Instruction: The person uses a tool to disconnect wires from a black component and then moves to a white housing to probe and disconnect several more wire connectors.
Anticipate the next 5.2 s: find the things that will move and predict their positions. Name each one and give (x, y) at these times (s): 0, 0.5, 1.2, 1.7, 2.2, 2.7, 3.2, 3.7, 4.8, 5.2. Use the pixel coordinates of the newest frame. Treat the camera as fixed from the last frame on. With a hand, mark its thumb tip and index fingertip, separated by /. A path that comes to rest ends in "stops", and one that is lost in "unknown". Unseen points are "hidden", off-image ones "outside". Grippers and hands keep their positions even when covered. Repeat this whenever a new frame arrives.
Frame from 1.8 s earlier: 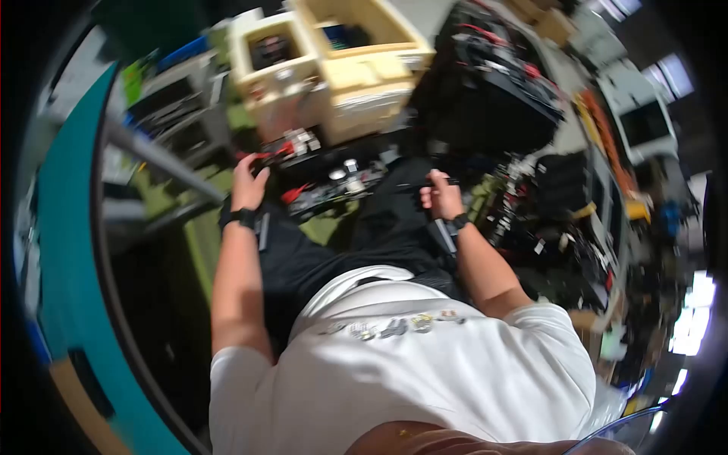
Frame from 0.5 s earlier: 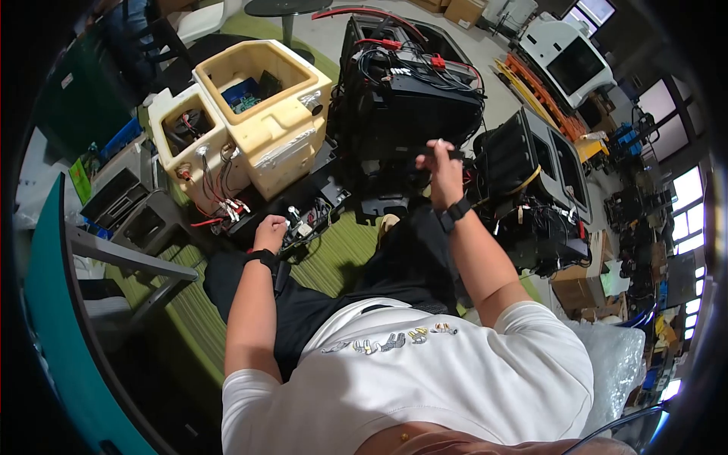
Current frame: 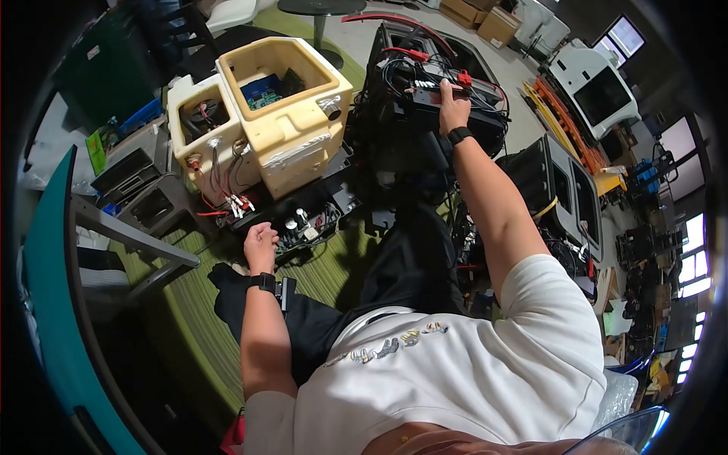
black pen-shaped tool: (449, 91) (441, 94) (438, 96) (460, 93) (460, 81) (452, 80) (448, 79) (444, 82) (470, 86) (470, 85)
left hand: (268, 227)/(270, 225) (238, 241)/(244, 238) (271, 195)/(282, 191) (392, 121)/(395, 120) (406, 92)/(400, 83) (411, 85)/(413, 81) (413, 90)/(414, 84) (414, 90)/(416, 84) (422, 93)/(424, 66) unknown
right hand: (444, 80)/(439, 85) (430, 87)/(433, 92) (444, 85)/(435, 89) (459, 84)/(447, 88) (457, 72)/(453, 76) (449, 74)/(444, 79) (448, 73)/(443, 78) (435, 77)/(435, 81) (465, 77)/(460, 81) (465, 76)/(460, 80)

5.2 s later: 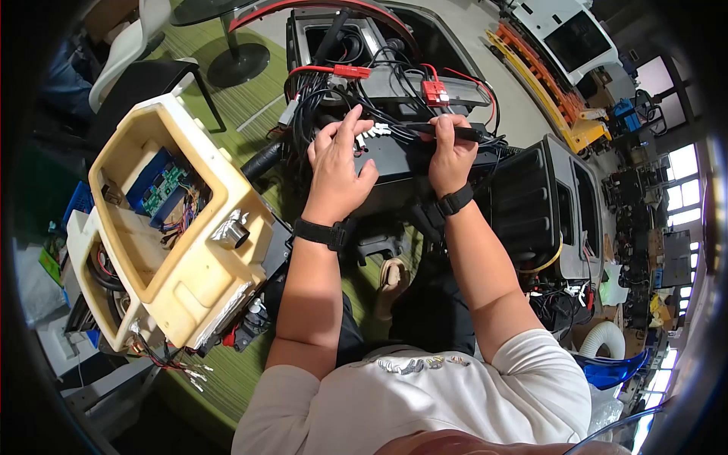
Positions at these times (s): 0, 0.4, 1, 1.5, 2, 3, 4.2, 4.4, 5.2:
black pen-shaped tool: (453, 132) (445, 130) (447, 133) (437, 135) (437, 135) (432, 137) (410, 76) (413, 79) (406, 81)
right hand: (443, 117)/(434, 120) (436, 117)/(428, 121) (441, 118)/(432, 124) (428, 122)/(420, 128) (418, 125)/(416, 125) (412, 134)/(410, 129) (426, 66)/(409, 71) (420, 68)/(405, 72) (418, 73)/(404, 75)

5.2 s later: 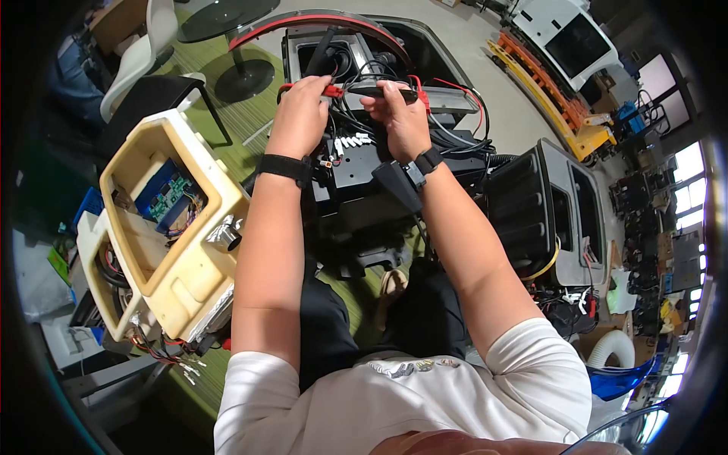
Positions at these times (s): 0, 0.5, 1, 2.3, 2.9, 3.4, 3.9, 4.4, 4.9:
black pen-shaped tool: (381, 92) (390, 94) (391, 96) (467, 136) (463, 132) (429, 169) (276, 196) (266, 190) (393, 239)
left hand: (323, 99)/(328, 74) (324, 105)/(325, 91) (328, 103)/(328, 89) (326, 177)/(310, 140) (357, 282)/(356, 271) (378, 303)/(379, 293) (372, 295)/(371, 286) (364, 289)/(364, 281) (365, 289)/(365, 277)
right hand: (392, 83)/(379, 86) (396, 84)/(383, 89) (394, 87)/(387, 90) (452, 127)/(452, 124) (451, 124)/(451, 121) (406, 158)/(405, 146) (274, 194)/(261, 184) (271, 183)/(256, 176) (361, 235)/(363, 217)

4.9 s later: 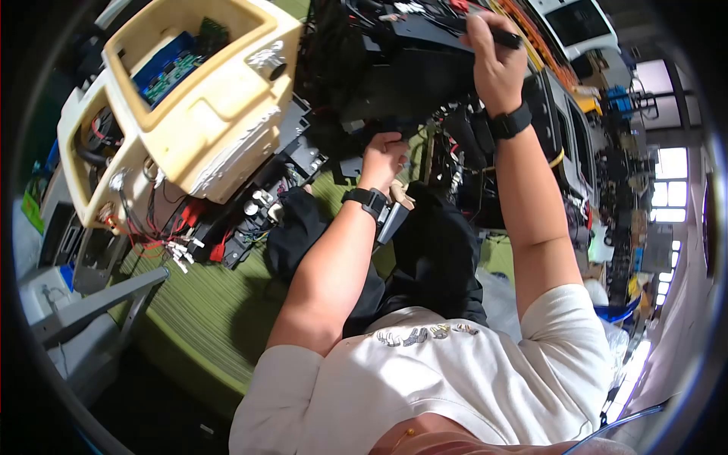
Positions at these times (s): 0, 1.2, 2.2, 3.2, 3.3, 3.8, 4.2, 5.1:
black pen-shaped tool: (495, 34) (503, 140) (511, 131) stops
wire bundle with white labels and small connectors: (461, 124) (461, 124) (477, 123) (469, 116) (469, 115) (472, 121) (469, 113) (472, 118)
left hand: (404, 145)/(401, 137) (433, 134)/(428, 127) (476, 119)/(479, 119) (475, 109)/(470, 109) (475, 108)/(470, 108) (479, 116)/(476, 116) (474, 106)/(472, 106) (478, 116)/(477, 117)
right hand: (474, 24)/(465, 21) (518, 140)/(507, 142) (516, 128)/(509, 124) (515, 127)/(505, 125) (513, 125)/(503, 124) (507, 123)/(498, 122) (516, 128)/(505, 126) (513, 126)/(505, 125)

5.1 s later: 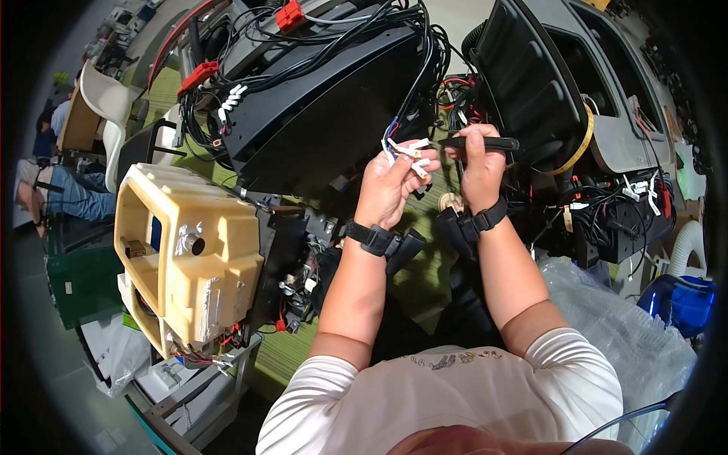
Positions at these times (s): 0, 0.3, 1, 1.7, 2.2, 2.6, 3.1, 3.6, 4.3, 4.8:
black pen-shaped tool: (478, 143) (476, 146) (464, 152) (463, 158) (478, 153) (466, 154) (474, 151) (474, 149) (480, 147) (516, 150)
wire bundle with white labels and small connectors: (407, 154) (400, 151) (404, 151) (396, 148) (393, 145) (398, 147) (392, 147) (395, 147) (406, 148) (440, 154)
left hand: (408, 151)/(419, 143) (398, 146)/(411, 140) (406, 150)/(416, 144) (395, 142)/(404, 137) (399, 143)/(400, 134) (405, 145)/(408, 136) (397, 143)/(401, 134) (400, 143)/(404, 135) (411, 157)/(411, 132) (422, 150)/(428, 151)
right hand: (473, 132)/(464, 133) (472, 137)/(461, 136) (451, 146)/(449, 141) (444, 153)/(442, 150) (470, 144)/(462, 142) (456, 147)/(449, 145) (468, 143)/(459, 141) (465, 140)/(457, 140) (467, 138)/(462, 138) (514, 135)/(504, 139)

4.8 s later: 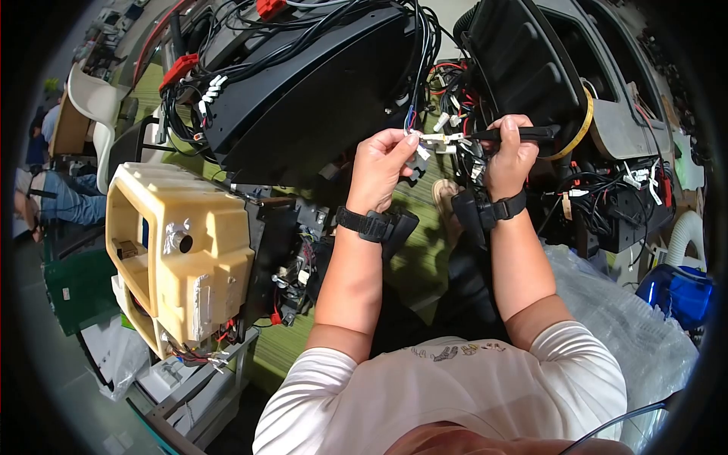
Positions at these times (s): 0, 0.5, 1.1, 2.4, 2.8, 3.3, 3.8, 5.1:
black pen-shaped tool: (512, 134) (522, 142) (516, 160) (502, 154) (492, 149) (487, 159) (450, 182) (445, 113)
wire bundle with white labels and small connectors: (430, 139) (436, 139) (439, 143) (428, 130) (438, 132) (396, 124) (413, 147) hidden
left hand: (412, 135)/(419, 136) (407, 131)/(417, 134) (423, 133)/(432, 137) (405, 127)/(413, 129) (415, 130)/(421, 132) (387, 125)/(384, 118) (404, 163)/(405, 151) (235, 197)/(228, 183)
right hand: (509, 118)/(499, 123) (517, 126)/(510, 129) (499, 146)/(497, 146) (484, 143)/(484, 138) (473, 140)/(472, 137) (461, 151)/(462, 155) (429, 178)/(427, 180) (419, 110)/(413, 89)

